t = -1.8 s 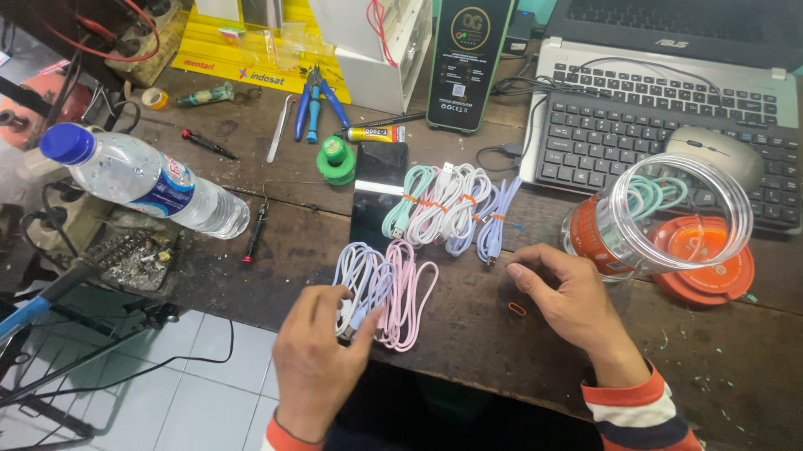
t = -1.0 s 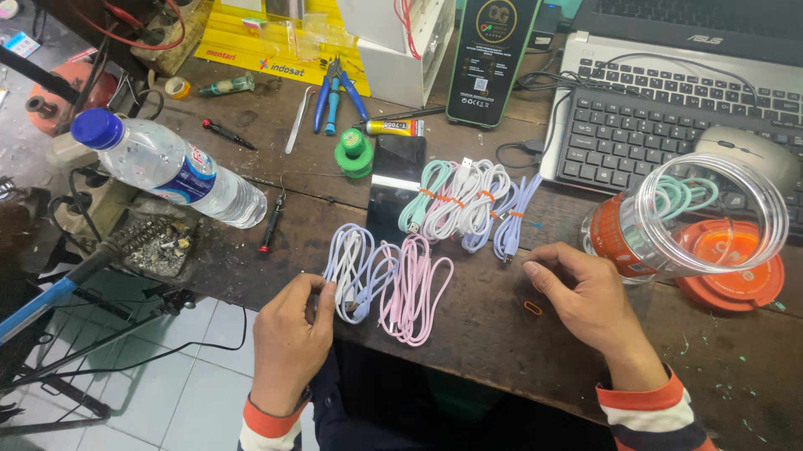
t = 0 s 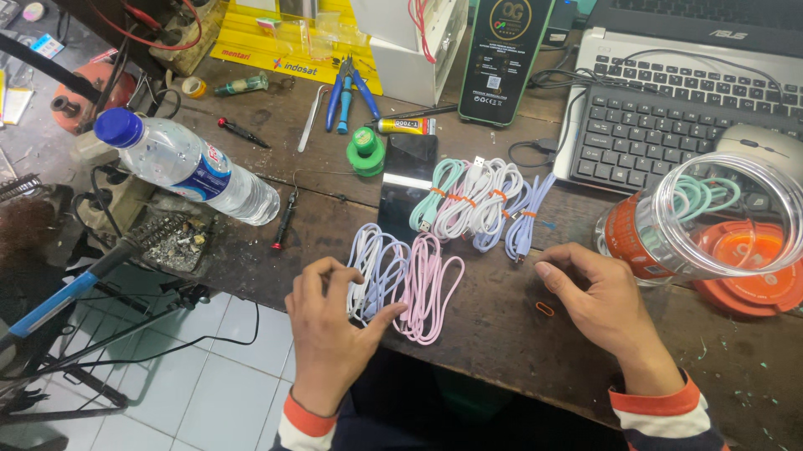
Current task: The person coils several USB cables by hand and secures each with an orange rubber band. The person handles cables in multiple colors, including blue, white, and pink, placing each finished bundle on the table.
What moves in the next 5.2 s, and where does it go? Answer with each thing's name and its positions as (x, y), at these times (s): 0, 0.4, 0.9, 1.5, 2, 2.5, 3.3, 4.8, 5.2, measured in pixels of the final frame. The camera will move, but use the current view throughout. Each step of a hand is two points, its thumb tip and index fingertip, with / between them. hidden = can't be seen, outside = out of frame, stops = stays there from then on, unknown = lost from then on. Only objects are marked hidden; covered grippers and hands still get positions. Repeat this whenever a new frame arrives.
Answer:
light blue USB cable: (381, 276) (332, 271) (462, 285) (517, 277) (515, 268) (541, 282) (536, 292) (529, 293) (533, 311)
left hand: (406, 306)/(358, 283) (291, 282)/(316, 295) (433, 289)/(445, 263) (495, 282)/(495, 272) (497, 264)/(507, 271) (523, 286)/(538, 295) (516, 300)/(530, 275) (521, 308)/(515, 306) (500, 294)/(522, 310)
right hand: (541, 271)/(539, 264) (542, 270)/(537, 262) (528, 316)/(513, 255) (560, 257)/(544, 258) (549, 264)/(553, 290) (549, 279)/(533, 282) (549, 273)/(540, 248) (539, 274)/(534, 260) (543, 282)/(539, 272)

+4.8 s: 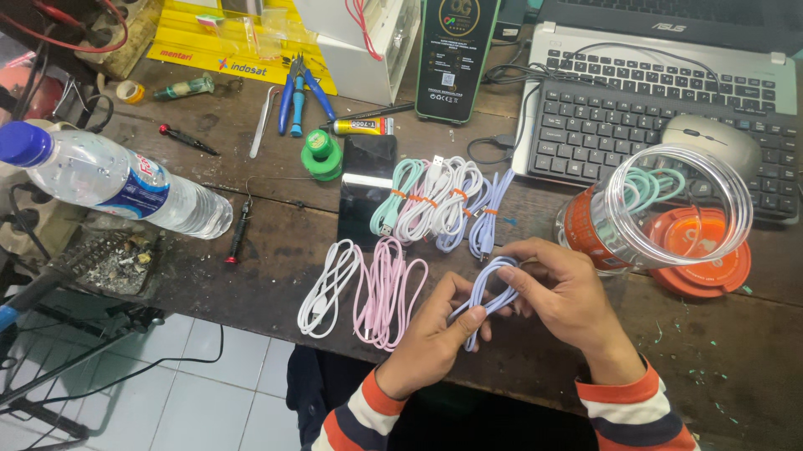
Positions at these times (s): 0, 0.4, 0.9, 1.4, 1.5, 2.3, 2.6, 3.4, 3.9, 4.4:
light blue USB cable: (486, 298) (490, 318) (483, 317) (485, 316) (483, 322) (435, 269) (430, 268) (438, 268) (426, 265) (457, 262)
orange rubber band: hidden hidden hidden hidden hidden hidden hidden (485, 284) (502, 286) hidden
left hand: (484, 309)/(479, 306) (462, 297)/(486, 310) (500, 322)/(510, 316) (491, 318)/(497, 324) (487, 323)/(503, 328) (442, 276)/(454, 288) (450, 277)/(450, 286) (484, 289)/(476, 289) (468, 276)/(450, 276) (463, 283)/(479, 239)
right hand: (501, 272)/(496, 258) (506, 280)/(501, 270) (503, 285)/(489, 273) (494, 303)/(489, 292) (496, 306)/(489, 296) (502, 311)/(504, 306) (508, 287)/(512, 286) (484, 288)/(487, 282) (505, 283)/(510, 289) (465, 306)/(473, 281)

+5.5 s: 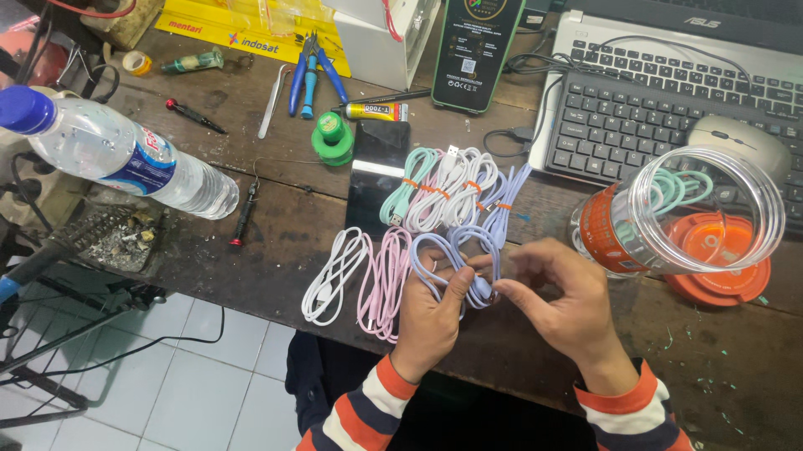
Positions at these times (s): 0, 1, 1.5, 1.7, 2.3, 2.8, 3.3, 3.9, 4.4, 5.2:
light blue USB cable: (458, 264) (456, 268) (496, 320) (503, 307) (509, 281) (497, 284) (498, 279) (497, 304) (500, 294) (447, 254)
left hand: (476, 266)/(472, 255) (493, 293)/(467, 226) (504, 328)/(529, 324) (507, 311)/(518, 330) (511, 312)/(510, 260) (486, 307)/(503, 291) (482, 301)/(480, 313) (495, 327)/(496, 331) (493, 324)/(492, 333) (456, 270)/(469, 287)
right hand: (498, 282)/(511, 256) (482, 286)/(476, 263) (519, 295)/(503, 284) (526, 278)/(527, 293) (534, 252)/(530, 265) (511, 292)/(503, 248) (511, 281)/(514, 247) (503, 304)/(501, 265) (487, 309)/(499, 263) (526, 271)/(529, 269)

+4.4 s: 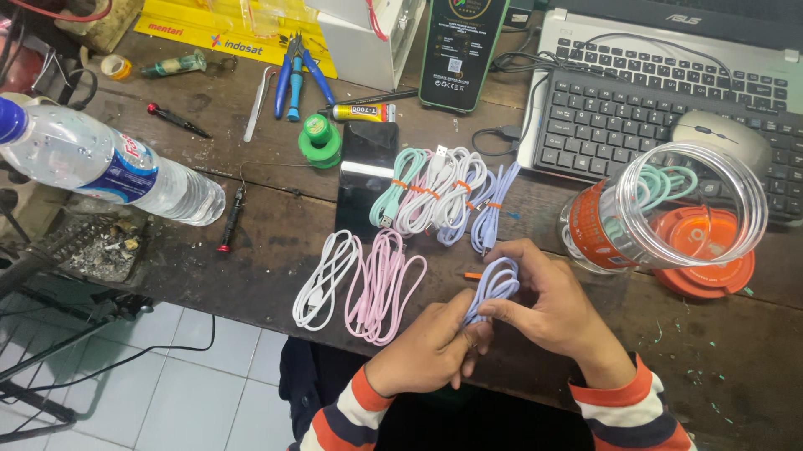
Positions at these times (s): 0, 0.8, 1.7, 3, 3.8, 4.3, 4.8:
light blue USB cable: (491, 294) (437, 256) (458, 263) (457, 274) (463, 277) (442, 262) (477, 285)
orange rubber band: hidden (512, 275) (476, 277) (493, 289) (491, 286) (505, 264) (500, 271)
left hand: (484, 324)/(484, 334) (446, 271)/(460, 288) (461, 283)/(477, 285) (459, 295)/(473, 302) (461, 302)/(476, 299) (445, 282)/(453, 296) (473, 310)/(463, 328)
right hand: (478, 310)/(488, 264) (516, 270)/(519, 268) (477, 272)/(483, 273) (512, 276)/(516, 284) (507, 270)/(504, 284) (510, 274)/(492, 244) (499, 294)/(488, 257)

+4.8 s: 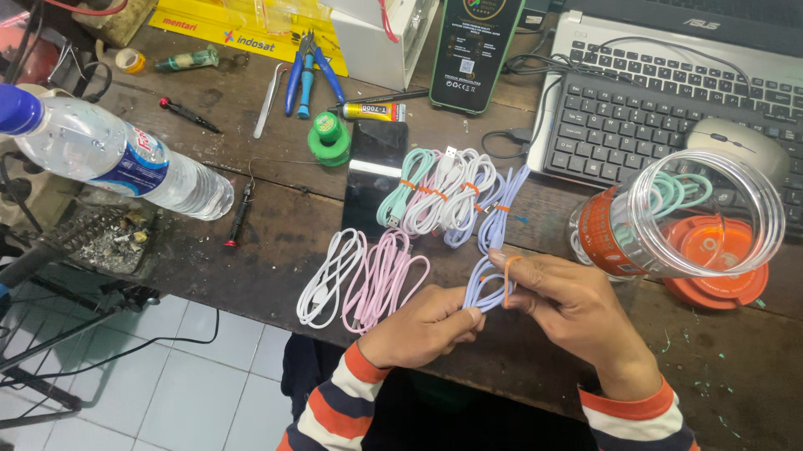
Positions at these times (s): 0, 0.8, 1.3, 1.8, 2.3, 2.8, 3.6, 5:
light blue USB cable: (484, 288) (483, 310) (500, 290) (496, 268) (491, 314) (489, 289) stops
orange rubber band: (508, 276) (492, 306) (498, 292) (487, 275) (489, 302) (478, 296) hidden (481, 297)
left hand: (479, 313)/(469, 332) (475, 323)/(462, 316) (483, 317)/(498, 300) (480, 291)/(486, 277) (475, 330)/(467, 309) (475, 311)/(471, 291) (458, 317)/(471, 308) (486, 314)/(471, 274)
right hand: (506, 298)/(496, 261) (495, 323)/(479, 286) (508, 305)/(528, 262) (487, 308)/(493, 289) (523, 315)/(493, 259) (504, 311)/(498, 247) (503, 323)/(468, 301) (510, 274)/(504, 277)

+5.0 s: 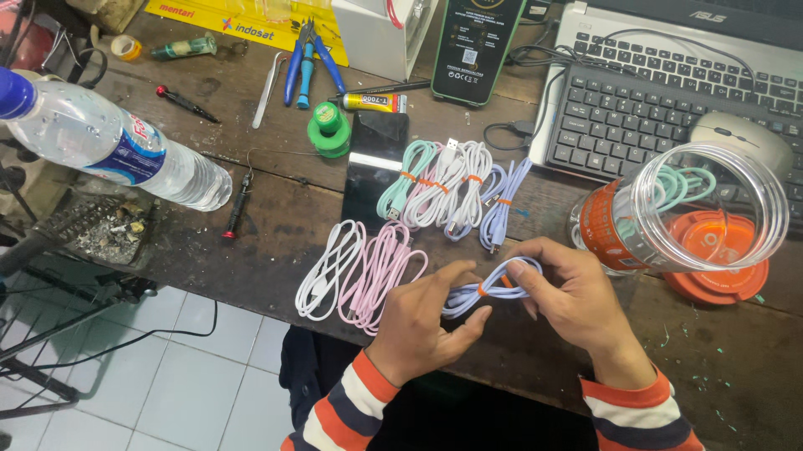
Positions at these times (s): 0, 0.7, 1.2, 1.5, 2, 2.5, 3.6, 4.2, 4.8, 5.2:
light blue USB cable: (489, 287) (484, 292) (445, 211) (446, 164) (444, 179) stops
white USB cable: (330, 269) (330, 269) (330, 269) (330, 269) (330, 269) (320, 275) (443, 314) (454, 336) (479, 294) (469, 323)
orange rubber band: (482, 289) (479, 295) (437, 224) (440, 172) (444, 179) stops
left hand: (487, 306)/(472, 266) (488, 303)/(487, 292) (447, 230)/(433, 220) (452, 181)/(433, 169) (350, 249)/(317, 240) (319, 286)/(328, 251) (447, 320)/(486, 279) (453, 355)/(489, 325) (473, 320)/(482, 304) (478, 337)/(477, 344)
right hand: (511, 266)/(506, 270) (502, 276)/(495, 269) (529, 244)/(518, 232) (512, 250)/(504, 247) (525, 249)/(516, 245) (525, 249)/(517, 245) (523, 255)/(509, 243) (489, 338)/(477, 313) (488, 300)/(486, 295) (500, 304)/(478, 262)

